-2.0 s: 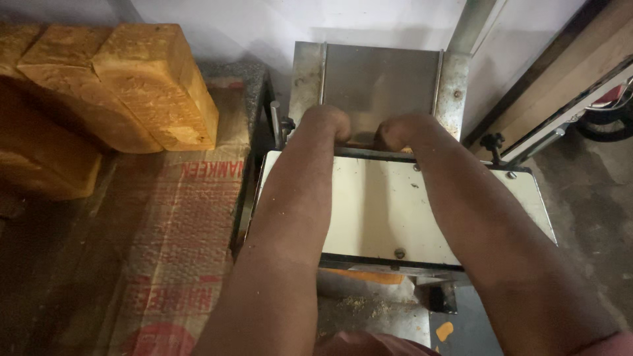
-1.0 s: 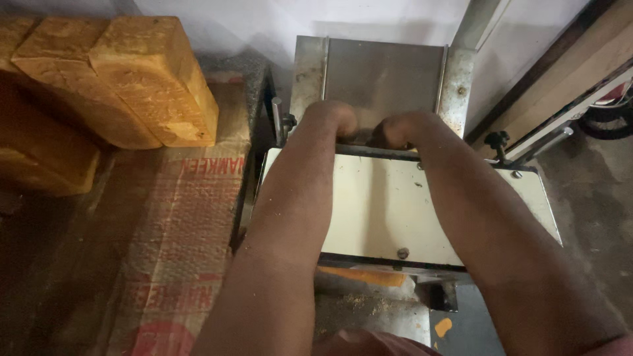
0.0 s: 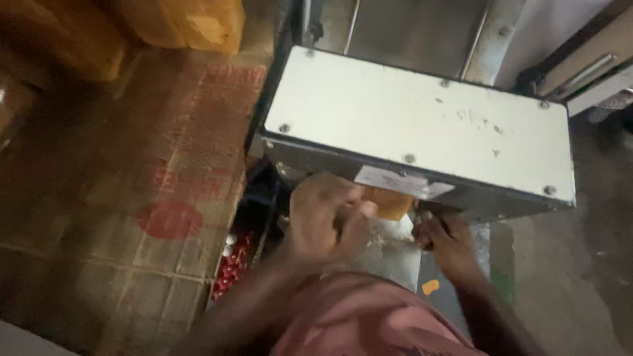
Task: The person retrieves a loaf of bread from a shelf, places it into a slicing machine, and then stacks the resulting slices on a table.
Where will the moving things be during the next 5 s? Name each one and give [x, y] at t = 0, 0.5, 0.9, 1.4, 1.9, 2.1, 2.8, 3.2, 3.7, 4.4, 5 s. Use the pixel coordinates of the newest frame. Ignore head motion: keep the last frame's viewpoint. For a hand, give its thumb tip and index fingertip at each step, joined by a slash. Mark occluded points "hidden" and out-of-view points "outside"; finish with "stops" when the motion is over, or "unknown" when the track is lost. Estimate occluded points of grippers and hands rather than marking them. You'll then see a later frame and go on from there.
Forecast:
golden bread loaf: [386, 203] [370, 200] [370, 201] [367, 199] [365, 197] [363, 195] [360, 194] [361, 194] [360, 197] [346, 236] [238, 174]
left hand: [362, 205]/[359, 190] [347, 186]/[330, 178] [352, 187]/[325, 167] [342, 187]/[330, 179] [342, 201]/[322, 176] [339, 194]/[332, 178] [335, 199]/[329, 190] [335, 203]/[322, 192] [333, 205]/[331, 191] [304, 213]/[300, 218] [98, 230]/[143, 203]
right hand: [427, 215]/[420, 223] [394, 209]/[407, 188] [388, 207]/[404, 184] [383, 205]/[399, 189] [385, 205]/[396, 189] [384, 208]/[394, 195] [383, 211]/[393, 196] [383, 211]/[390, 200] [382, 218]/[386, 208] [380, 266]/[392, 232] [245, 271]/[233, 222]

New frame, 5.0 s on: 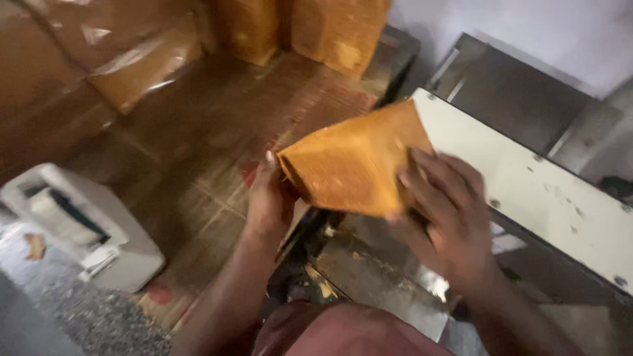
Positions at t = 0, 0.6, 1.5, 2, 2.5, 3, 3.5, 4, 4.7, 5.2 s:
golden bread loaf: [354, 163] [285, 111] outside stops
bread loaf with pale torn patch: hidden hidden hidden hidden hidden hidden outside hidden outside [426, 336]
left hand: [270, 150]/[297, 148] [319, 212]/[280, 171] [324, 98]/[290, 77] [316, 118]/[291, 95] outside unknown
right hand: [390, 215]/[410, 171] [297, 149]/[307, 86] [327, 172]/[318, 141] [329, 165]/[320, 136] [203, 309]/[195, 284] outside outside outside outside [488, 338]/[488, 279]

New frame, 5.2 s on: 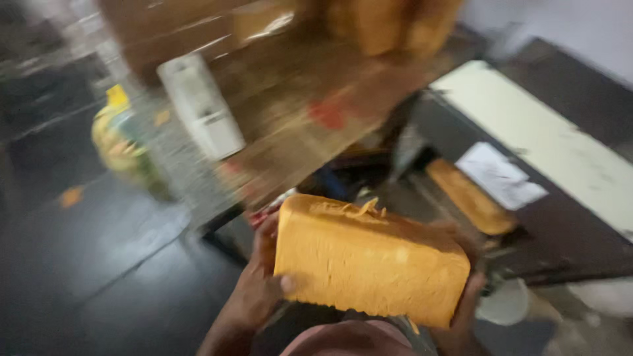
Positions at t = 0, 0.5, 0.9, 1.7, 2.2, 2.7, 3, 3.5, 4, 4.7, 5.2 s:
bread loaf with pale torn patch: [368, 262] [607, 173] outside [567, 125] [560, 129] [560, 128] [558, 129] [559, 129] [559, 130] [563, 130] [565, 127]
left hand: [297, 272]/[291, 215] [518, 133]/[514, 119] outside/[621, 37] [540, 122]/[534, 108] [538, 123]/[533, 111] [536, 121]/[532, 112] [535, 120]/[531, 113] [534, 120]/[531, 117] [541, 118]/[538, 118] unknown
right hand: [430, 296]/[445, 251] outside outside [583, 144]/[572, 141] [565, 153]/[564, 144] [573, 148]/[564, 138] [573, 152]/[565, 142] [570, 145]/[563, 139] [569, 139]/[574, 136] [572, 140]/[570, 137] [564, 136]/[565, 141]

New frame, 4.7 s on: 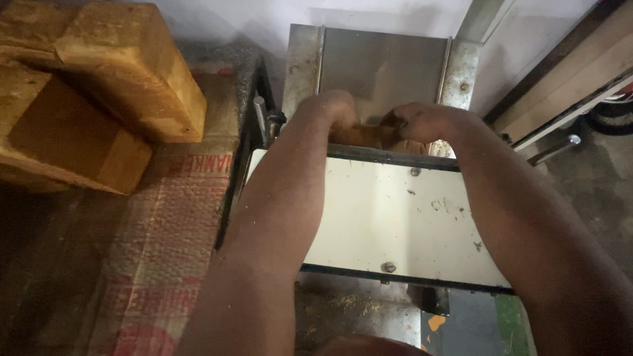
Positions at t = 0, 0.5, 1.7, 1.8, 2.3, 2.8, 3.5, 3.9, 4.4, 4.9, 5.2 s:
bread loaf with pale torn patch: [376, 138] [375, 138] [379, 142] [379, 142] [376, 142] [377, 142] [379, 144] [374, 278] stops
right hand: [390, 137]/[386, 124] [382, 143]/[385, 131] [389, 90]/[394, 95] [389, 100]/[393, 103] [401, 140]/[396, 126] [398, 143]/[396, 132] [405, 143]/[398, 138] [401, 130]/[402, 117] [297, 112]/[300, 100] outside outside

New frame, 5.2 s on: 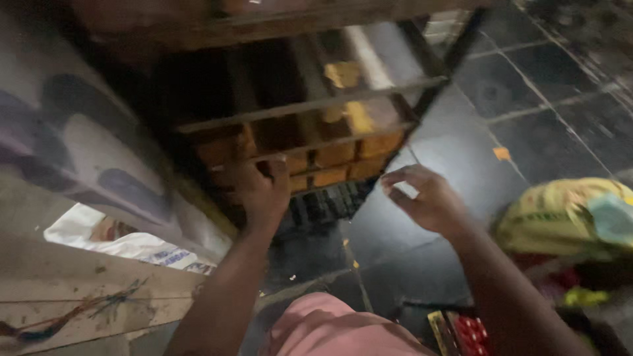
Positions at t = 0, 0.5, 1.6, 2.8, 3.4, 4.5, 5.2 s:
smooth brown bread loaf: [226, 148] [259, 158] [336, 145] outside hidden hidden hidden
left hand: [281, 159]/[248, 140] [282, 179]/[266, 163] [366, 203]/[350, 169] outside unknown
right hand: [388, 193]/[386, 184] [284, 164]/[285, 145] [391, 143]/[383, 144] outside unknown

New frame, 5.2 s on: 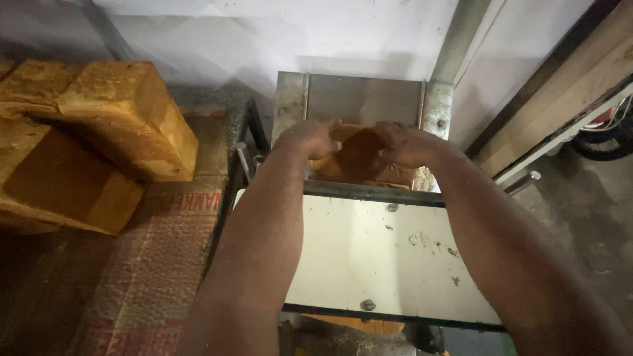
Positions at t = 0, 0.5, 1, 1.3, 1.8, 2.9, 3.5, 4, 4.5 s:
smooth brown bread loaf: [362, 155] [362, 158] [362, 159] [361, 160] [360, 161] [361, 162] [362, 164] [365, 165] [385, 196]
left hand: [342, 148]/[337, 119] [341, 146]/[335, 122] [340, 147]/[333, 136] [341, 146]/[332, 137] [350, 142]/[329, 142] [336, 140]/[324, 142] [331, 144]/[323, 144] [337, 140]/[326, 140] [371, 193]/[362, 184]
right hand: [378, 155]/[375, 124] [376, 155]/[374, 128] [374, 156]/[375, 130] [375, 157]/[376, 131] [368, 150]/[371, 136] [390, 144]/[389, 138] [387, 145]/[389, 139] [387, 146]/[391, 141] [484, 199]/[467, 188]

